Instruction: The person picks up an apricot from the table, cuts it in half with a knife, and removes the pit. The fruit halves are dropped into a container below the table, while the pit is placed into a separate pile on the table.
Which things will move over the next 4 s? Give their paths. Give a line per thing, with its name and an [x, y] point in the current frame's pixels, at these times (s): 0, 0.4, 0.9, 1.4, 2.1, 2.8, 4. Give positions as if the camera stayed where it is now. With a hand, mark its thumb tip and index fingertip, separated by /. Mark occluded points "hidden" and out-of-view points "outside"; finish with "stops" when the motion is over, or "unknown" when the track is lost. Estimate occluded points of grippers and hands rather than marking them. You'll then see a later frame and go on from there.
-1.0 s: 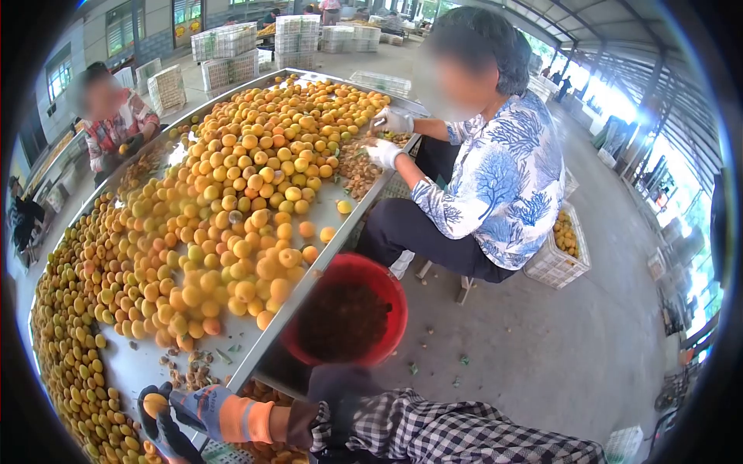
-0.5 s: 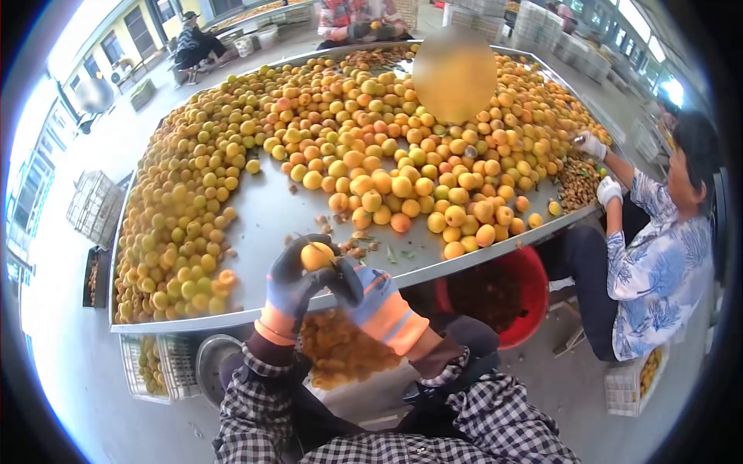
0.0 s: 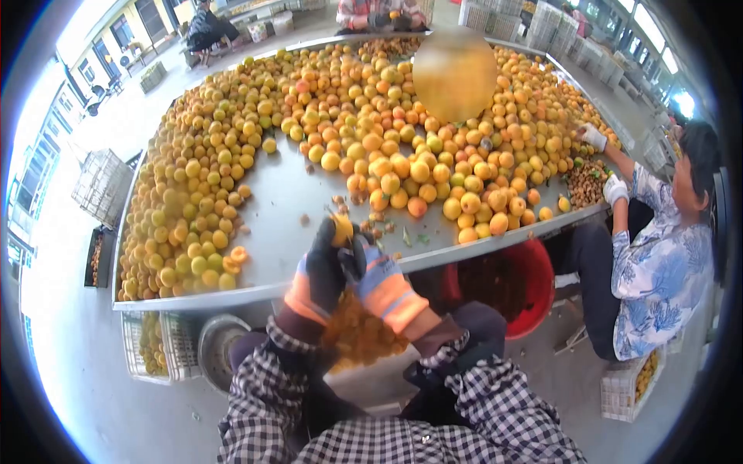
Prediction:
orange apricot: [340, 230] [342, 231] [326, 234] [320, 240] [325, 250] [356, 263] [360, 257]
curved knife with red handle: [347, 225] [348, 228] [356, 224] [364, 219] [347, 251] [430, 203] [419, 214]
left hand: [326, 222]/[355, 230] [353, 241]/[348, 216] [337, 236]/[334, 216] [328, 248]/[321, 210] [332, 259]/[329, 221] [364, 270]/[366, 244] [369, 258]/[369, 246]
right hand: [344, 259]/[352, 244] [354, 263]/[363, 233] [334, 256]/[337, 225] [349, 246]/[350, 213] [338, 253]/[335, 235] [411, 189]/[405, 176] [420, 193]/[405, 204]

